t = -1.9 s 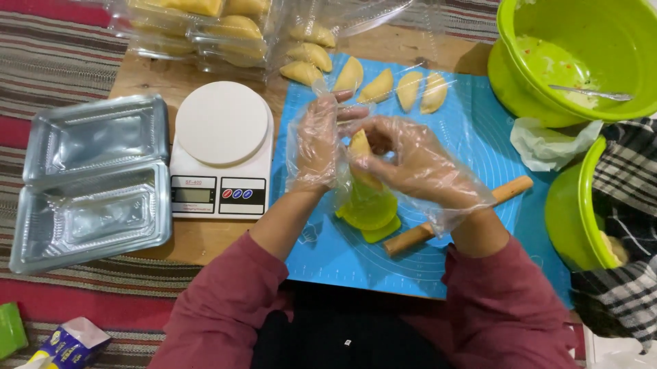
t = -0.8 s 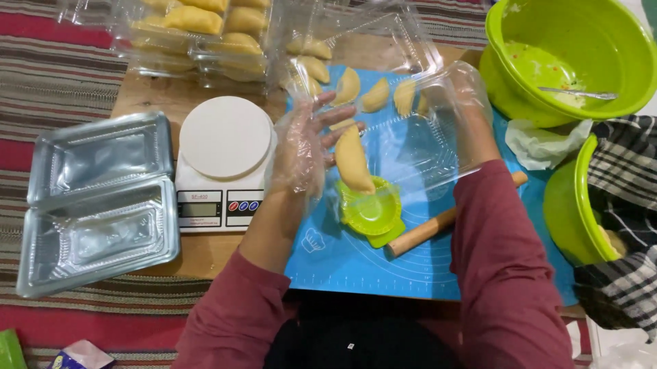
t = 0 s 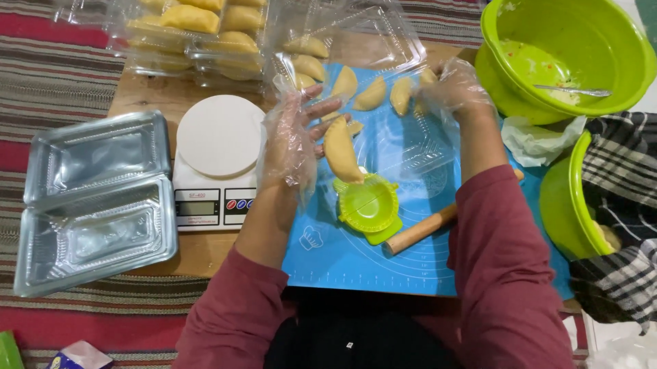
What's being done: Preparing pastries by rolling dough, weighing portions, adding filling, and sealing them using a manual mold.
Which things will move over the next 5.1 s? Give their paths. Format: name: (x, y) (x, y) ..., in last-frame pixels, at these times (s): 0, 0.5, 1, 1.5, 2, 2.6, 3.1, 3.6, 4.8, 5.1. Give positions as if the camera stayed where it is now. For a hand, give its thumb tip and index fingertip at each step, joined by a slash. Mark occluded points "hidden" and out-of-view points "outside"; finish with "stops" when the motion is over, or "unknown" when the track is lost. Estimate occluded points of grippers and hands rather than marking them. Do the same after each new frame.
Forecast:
clear plastic clamshell box: (368, 100) (351, 94) (363, 106) (359, 96) (333, 74) (337, 75) (338, 74) (338, 72) (341, 73) (352, 80)
half-moon pastry: (341, 151) (333, 147) (351, 151) (342, 147) (314, 134) (320, 135) (321, 137) (319, 134) (319, 134) (325, 140)
half-moon pastry: (425, 90) (469, 76) (384, 113) (370, 130) (345, 108) (349, 112) (351, 116) (348, 114) (348, 115) (356, 125)
half-moon pastry: (400, 95) (400, 95) (400, 95) (400, 95) (400, 95) (400, 95) (399, 96) (397, 96) (404, 87) (465, 55)
left hand: (291, 90)/(321, 88) (291, 89)/(310, 83) (307, 103)/(324, 95) (283, 95)/(312, 88) (241, 84)/(277, 69) (248, 86)/(279, 73) (254, 87)/(283, 74) (251, 85)/(283, 72) (255, 85)/(282, 72) (274, 82)/(299, 78)
right hand: (416, 96)/(428, 84) (462, 77)/(470, 56) (376, 123)/(385, 109) (466, 48)/(455, 71) (428, 70)/(435, 88) (395, 71)/(413, 66) (393, 79)/(404, 75) (400, 79)/(431, 64) (406, 84)/(406, 67) (455, 51)/(468, 30)

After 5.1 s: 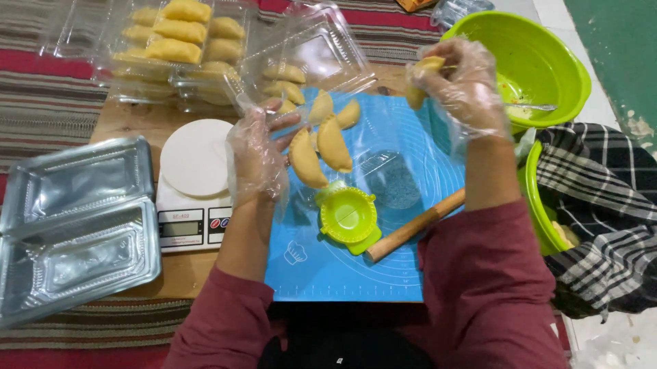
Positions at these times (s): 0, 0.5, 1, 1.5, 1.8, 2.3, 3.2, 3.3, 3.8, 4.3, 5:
clear plastic clamshell box: (326, 105) (338, 119) (340, 122) (349, 121) (364, 131) (384, 88) (287, 63) (288, 64) (295, 67) stops
half-moon pastry: (305, 160) (318, 170) (319, 172) (323, 176) (358, 181) (381, 144) (271, 95) (275, 99) (290, 102) stops
half-moon pastry: (333, 145) (346, 157) (349, 159) (353, 164) (382, 168) (403, 122) (273, 77) (276, 80) (291, 82) stops
half-moon pastry: (422, 81) (380, 149) (374, 149) (382, 155) (407, 160) (425, 105) (276, 61) (279, 62) (295, 63) stops
left hand: (255, 108)/(278, 104) (269, 109)/(297, 110) (277, 112)/(300, 111) (288, 115)/(306, 115) (322, 124)/(334, 124) (318, 102)/(333, 94) (228, 88)/(217, 84) (235, 82)/(220, 79) (251, 84)/(242, 84) (260, 81)/(228, 87) (182, 209)/(151, 232)
right hand: (415, 78)/(425, 60) (373, 148)/(377, 131) (385, 123)/(385, 103) (430, 118)/(407, 107) (444, 135)/(434, 120) (509, 127)/(440, 108) (465, 134)/(426, 134) (461, 135)/(425, 135) (431, 141)/(411, 143) (428, 144)/(412, 148) (420, 142)/(409, 146)

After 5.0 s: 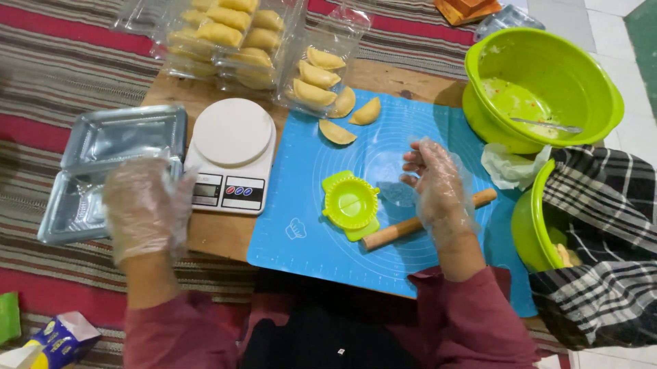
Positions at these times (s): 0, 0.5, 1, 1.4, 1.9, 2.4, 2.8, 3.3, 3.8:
clear plastic clamshell box: (118, 166) (118, 166) (118, 166) (118, 166) (118, 166) (118, 166) (108, 174) (122, 176) (124, 176)
left hand: (201, 170)/(172, 185) (166, 238)/(166, 231) (129, 266)/(147, 239) (137, 251)/(150, 242) (150, 249)/(144, 230) (120, 250)/(118, 236) (111, 241)/(116, 247) (126, 245)/(128, 230) (132, 241)/(131, 228)
right hand: (425, 143)/(415, 146) (412, 144)/(402, 149) (413, 143)/(405, 148) (415, 143)/(407, 147) (396, 146)/(390, 148) (169, 191)/(150, 205) (155, 194)/(160, 200) (172, 188)/(163, 203) (184, 188)/(176, 194)

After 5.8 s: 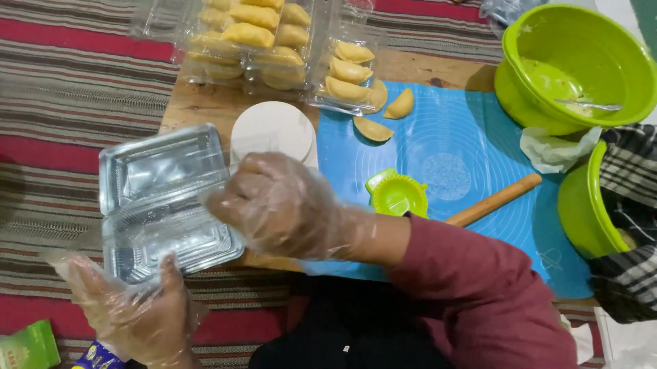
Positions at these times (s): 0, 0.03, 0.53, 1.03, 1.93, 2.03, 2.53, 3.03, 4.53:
clear plastic clamshell box: (180, 195) (191, 184) (335, 137) (326, 140) (308, 143) (308, 144) (306, 137) (299, 137) (261, 157)
half-moon pastry: (399, 105) (399, 105) (399, 105) (399, 105) (387, 103) (387, 102) (392, 101) (407, 94) (295, 196)
left hand: (166, 251)/(72, 260) (162, 249)/(86, 254) (154, 215)/(262, 157) (280, 157)/(242, 119) (279, 184)/(282, 146) (285, 183)/(286, 149) (297, 164)/(300, 140) (302, 157)/(304, 132) (250, 212)/(237, 183)
right hand: (215, 202)/(216, 202) (231, 193)/(230, 192) (420, 188)/(397, 181) (432, 70)/(424, 65) (389, 107)/(388, 99) (385, 107)/(388, 96) (388, 113)/(392, 99) (400, 104)/(405, 100) (376, 98)/(388, 116)

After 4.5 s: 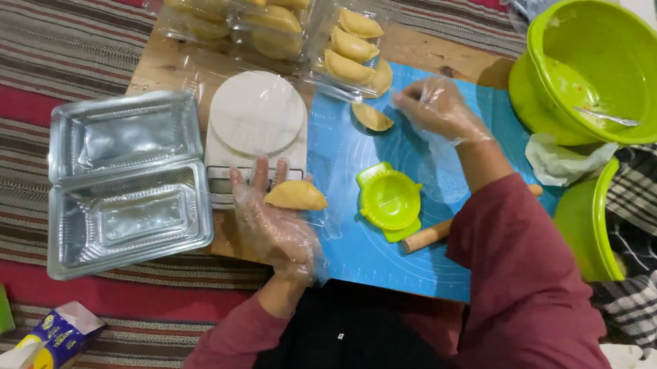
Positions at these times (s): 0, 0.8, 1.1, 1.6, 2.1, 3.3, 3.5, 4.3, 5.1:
clear plastic clamshell box: (262, 149) (273, 141) (273, 142) (277, 142) (309, 144) (309, 143) (310, 139) (311, 142) (277, 149)
half-moon pastry: (296, 196) (300, 197) (301, 198) (303, 202) (320, 200) (315, 203) (316, 204) (317, 203) (299, 203)
half-moon pastry: (372, 117) (365, 115) (364, 117) (382, 117) (404, 134) (339, 174) (329, 177) (343, 173) (312, 165)
left hand: (243, 211)/(230, 173) (249, 197)/(241, 167) (250, 198)/(242, 167) (245, 202)/(250, 163) (280, 191)/(268, 158) (277, 189)/(266, 159) (279, 191)/(268, 158) (271, 185)/(268, 157) (249, 206)/(240, 173)
right hand: (396, 92)/(406, 114) (353, 121)/(365, 113) (353, 126)/(362, 112) (363, 125)/(371, 118) (393, 136)/(389, 138) (352, 177)/(337, 147) (340, 186)/(315, 170) (363, 119)/(374, 123) (382, 59)/(394, 69)

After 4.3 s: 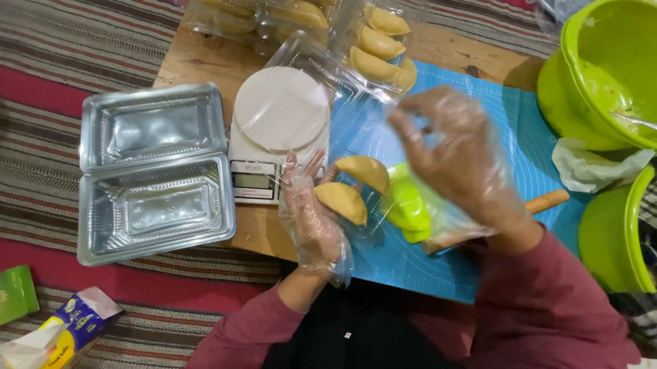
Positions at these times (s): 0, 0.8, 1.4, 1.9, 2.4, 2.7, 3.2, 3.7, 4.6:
clear plastic clamshell box: (337, 138) (302, 145) (303, 144) (304, 143) (303, 144) (304, 143) (305, 143) (308, 144) (348, 157)
half-moon pastry: (342, 201) (322, 200) (324, 199) (326, 197) (324, 197) (325, 196) (325, 197) (330, 197) (346, 210)
half-moon pastry: (364, 171) (336, 161) (338, 161) (341, 159) (339, 161) (340, 160) (340, 161) (345, 162) (378, 187)
half-moon pastry: (406, 76) (406, 76) (406, 76) (406, 76) (406, 76) (407, 77) (409, 79) (423, 77) (406, 151)
left hand: (297, 181)/(292, 153) (274, 200)/(264, 167) (281, 197)/(267, 166) (281, 197)/(272, 163) (281, 196)/(272, 164) (282, 196)/(273, 164) (280, 195)/(275, 163) (286, 205)/(279, 162) (308, 170)/(314, 151)
right hand: (394, 117)/(403, 121) (409, 56)/(420, 67) (410, 57)/(401, 68) (409, 49)/(408, 68) (424, 55)/(420, 67) (425, 66)/(424, 67) (403, 61)/(405, 56) (419, 63)/(431, 59) (408, 163)/(402, 150)

